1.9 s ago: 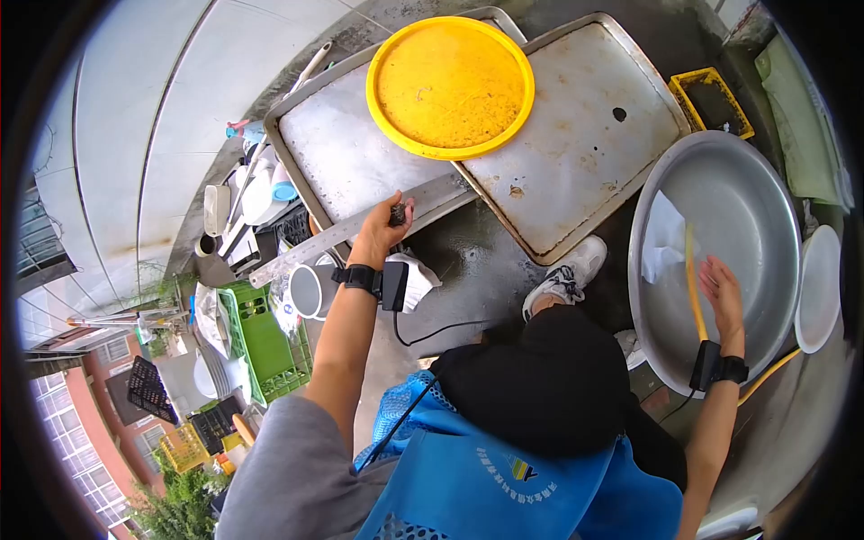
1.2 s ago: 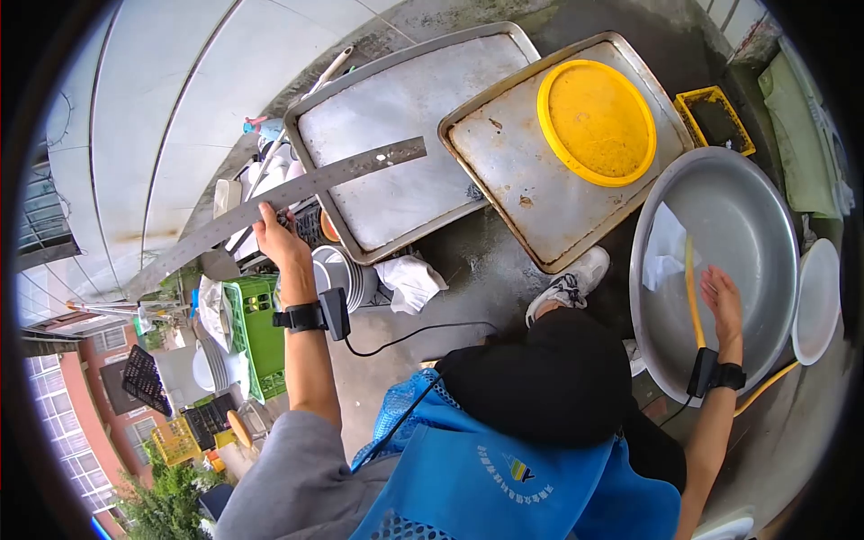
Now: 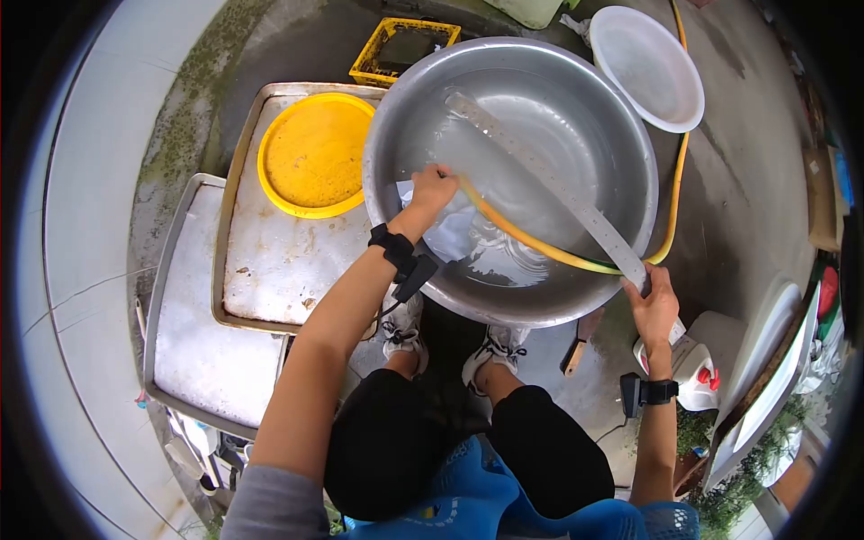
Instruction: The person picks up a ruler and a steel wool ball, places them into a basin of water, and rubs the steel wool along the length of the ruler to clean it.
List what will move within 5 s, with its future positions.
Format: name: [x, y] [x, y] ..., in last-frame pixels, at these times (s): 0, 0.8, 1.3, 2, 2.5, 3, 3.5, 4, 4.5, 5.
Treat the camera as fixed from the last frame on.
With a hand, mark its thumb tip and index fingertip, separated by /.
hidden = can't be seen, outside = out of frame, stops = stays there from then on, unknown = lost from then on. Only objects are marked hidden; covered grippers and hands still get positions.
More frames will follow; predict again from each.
long steel ruler: [574, 202] [565, 208] [554, 230] [554, 236] [551, 242] [550, 239] [545, 249] stops
steel wool ball: [443, 173] [433, 171] [488, 167] [511, 185] [501, 194] [466, 175] [456, 172] [470, 181] [473, 188] [478, 190]
left hand: [453, 180]/[445, 171] [439, 172]/[430, 158] [495, 171]/[500, 160] [512, 188]/[516, 179] [504, 199]/[506, 188] [471, 179]/[471, 165] [461, 175]/[461, 165] [474, 183]/[473, 174] [477, 191]/[475, 182] [481, 195]/[480, 185]
right hand: [626, 283]/[644, 267] [555, 224]/[566, 192] [544, 238]/[553, 211] [544, 241]/[555, 216] [537, 245]/[547, 218] [538, 244]/[541, 213] [537, 258]/[543, 226] stops

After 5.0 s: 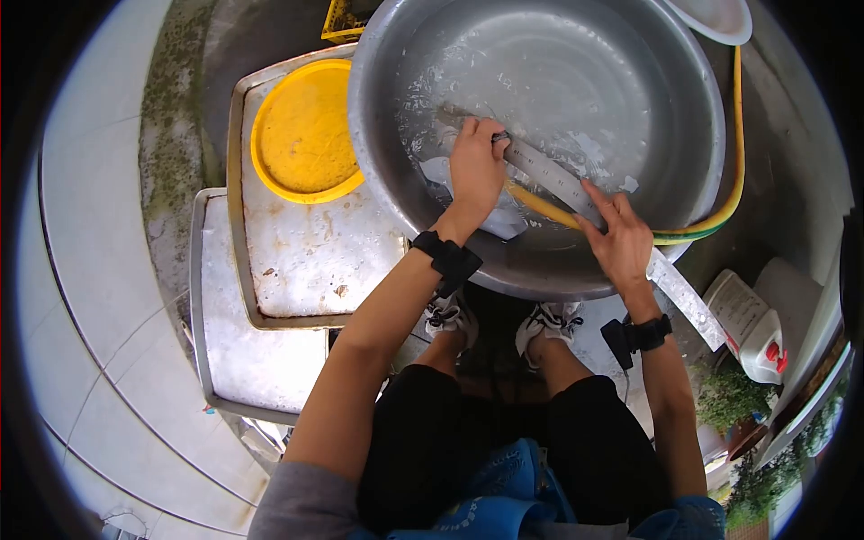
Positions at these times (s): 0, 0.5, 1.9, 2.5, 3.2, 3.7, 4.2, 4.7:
long steel ruler: [589, 205] [589, 200] [472, 200] [471, 200] [472, 201] [464, 197] [466, 198] [596, 173]
steel wool ball: [499, 138] [495, 133] [336, 133] [323, 135] [327, 137] [313, 144] [320, 141] [427, 113]
left hand: [504, 142]/[501, 131] [494, 137]/[488, 124] [347, 138]/[343, 127] [323, 137]/[320, 126] [328, 138]/[324, 128] [316, 147]/[312, 136] [322, 148]/[320, 136] [435, 113]/[424, 103]
right hand: [583, 220]/[585, 181] [588, 220]/[590, 179] [472, 223]/[466, 187] [472, 222]/[467, 186] [474, 224]/[467, 189] [473, 222]/[466, 187] [474, 221]/[466, 185] [583, 185]/[599, 146]

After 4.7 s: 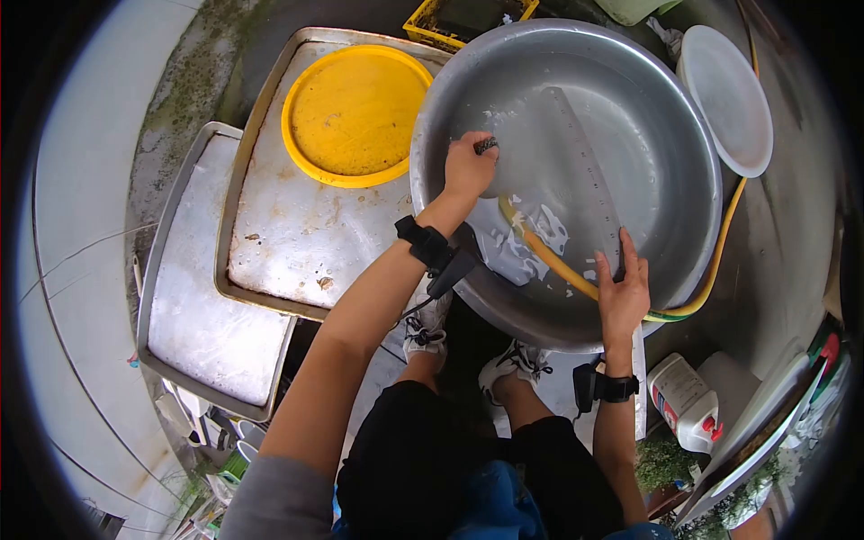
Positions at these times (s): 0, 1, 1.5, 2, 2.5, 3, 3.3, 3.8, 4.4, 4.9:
long steel ruler: [612, 250] [601, 282] [602, 284] [639, 247] [578, 136] [535, 115] [521, 121] [521, 121] [486, 130] [498, 130]
steel wool ball: [485, 144] [562, 194] [586, 228] [496, 144] [404, 155] [350, 157] [485, 198] [493, 176] [435, 164] [464, 136]
left hand: [492, 148]/[484, 134] [561, 198]/[566, 187] [582, 232]/[592, 218] [496, 143]/[499, 137] [398, 135]/[399, 150] [343, 143]/[341, 150] [494, 182]/[492, 183] [488, 160]/[493, 162] [411, 173]/[423, 166] [369, 187]/[377, 190]
right hand: [601, 256]/[625, 230] [590, 285]/[609, 260] [588, 283]/[607, 257] [656, 269]/[656, 248] [578, 130]/[581, 124] [587, 171]/[587, 168] [592, 201]/[587, 197] [609, 179]/[609, 179] [428, 178]/[423, 149] [462, 154]/[460, 138]

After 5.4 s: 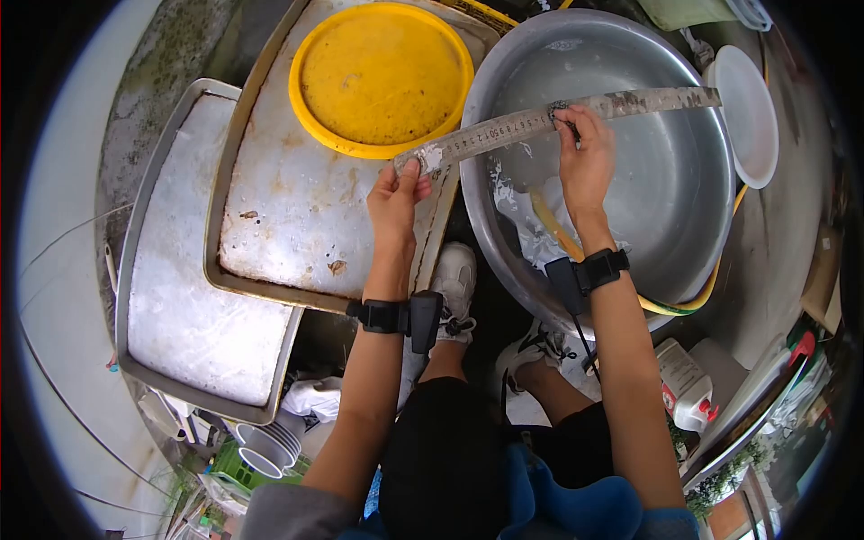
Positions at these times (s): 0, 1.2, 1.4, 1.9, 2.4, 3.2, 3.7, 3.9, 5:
long steel ruler: [560, 115] [566, 111] [563, 111] [565, 110] [570, 113] [654, 123] [629, 115] [641, 122] [642, 139]
steel wool ball: [559, 113] [506, 120] [501, 120] [483, 134] [601, 182] [683, 170] [662, 218] [658, 217] [643, 166]
left hand: [412, 161]/[415, 161] [412, 160]/[413, 165] [412, 161]/[411, 166] [412, 161]/[411, 167] [415, 165]/[412, 157] [562, 217]/[567, 202] [560, 195]/[560, 192] [587, 190]/[580, 193] [561, 217]/[550, 194]
right hand: [550, 127]/[550, 116] [501, 138]/[494, 127] [497, 138]/[488, 127] [476, 154]/[465, 142] [598, 179]/[606, 172] [648, 140]/[646, 117] [615, 202]/[606, 190] [596, 204]/[602, 189] [607, 199]/[594, 194]

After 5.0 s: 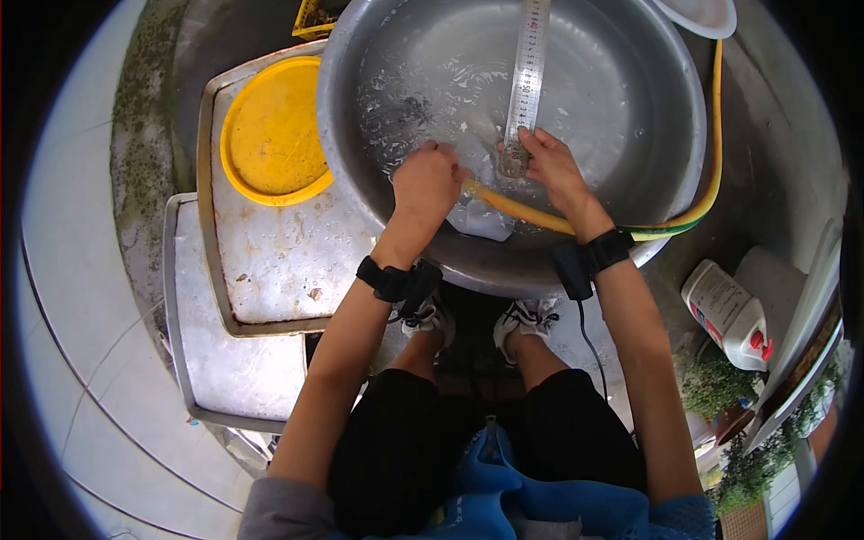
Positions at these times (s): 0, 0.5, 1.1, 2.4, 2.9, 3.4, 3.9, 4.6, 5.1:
long steel ruler: [531, 47] [526, 47] [516, 47] [518, 62] [522, 61] [526, 60] [535, 68] [534, 69] [532, 62]
steel wool ball: [416, 111] [416, 111] [416, 111] [416, 111] [428, 89] [501, 138] [544, 142] [522, 123] [513, 168]
white cloth: [475, 200] [416, 152] [475, 152] [478, 177] [432, 129] stops
left hand: [468, 177]/[449, 160] [411, 150]/[397, 148] [490, 181]/[504, 163] [473, 201]/[473, 194] [415, 96]/[418, 89] [488, 150]/[475, 120] [520, 149]/[525, 130] [512, 133]/[516, 113] [503, 174]/[510, 153]
right hand: [518, 133]/[506, 134] [514, 142]/[498, 142] [532, 129]/[482, 136] [525, 128]/[488, 135] [509, 140]/[493, 150] [524, 138]/[495, 135] [570, 140]/[509, 137] [559, 141]/[506, 135] [531, 133]/[505, 128]

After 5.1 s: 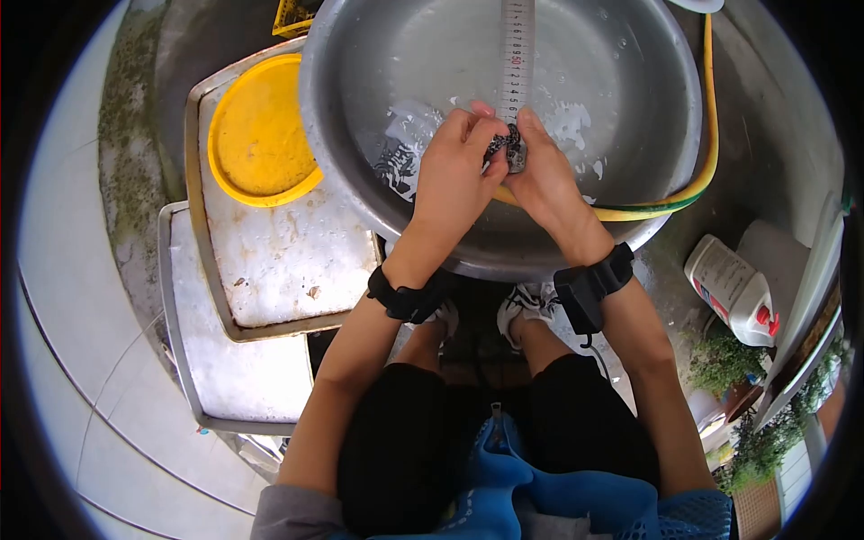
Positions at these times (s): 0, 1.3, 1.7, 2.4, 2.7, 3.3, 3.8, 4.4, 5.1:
long steel ruler: [518, 40] [514, 34] [496, 23] [487, 23] [494, 23] [496, 27] [502, 30] [509, 32] [508, 37]
steel wool ball: [505, 144] [454, 121] [440, 147] [446, 127] [416, 121] [504, 134] [541, 131] [545, 131] [527, 118]
left hand: [496, 156]/[501, 135] [455, 121]/[443, 108] [427, 149]/[433, 137] [449, 120]/[437, 130] [418, 115]/[398, 114] [480, 127]/[488, 126] [487, 120]/[492, 126] [493, 118]/[504, 123] [490, 122]/[495, 125]
right hand: [522, 113]/[495, 109] [505, 123]/[495, 127] [476, 95]/[473, 106] [464, 102]/[475, 120] [473, 109]/[481, 120] [498, 117]/[499, 112] [538, 135]/[550, 116] [536, 144]/[536, 123] [539, 128]/[538, 118]

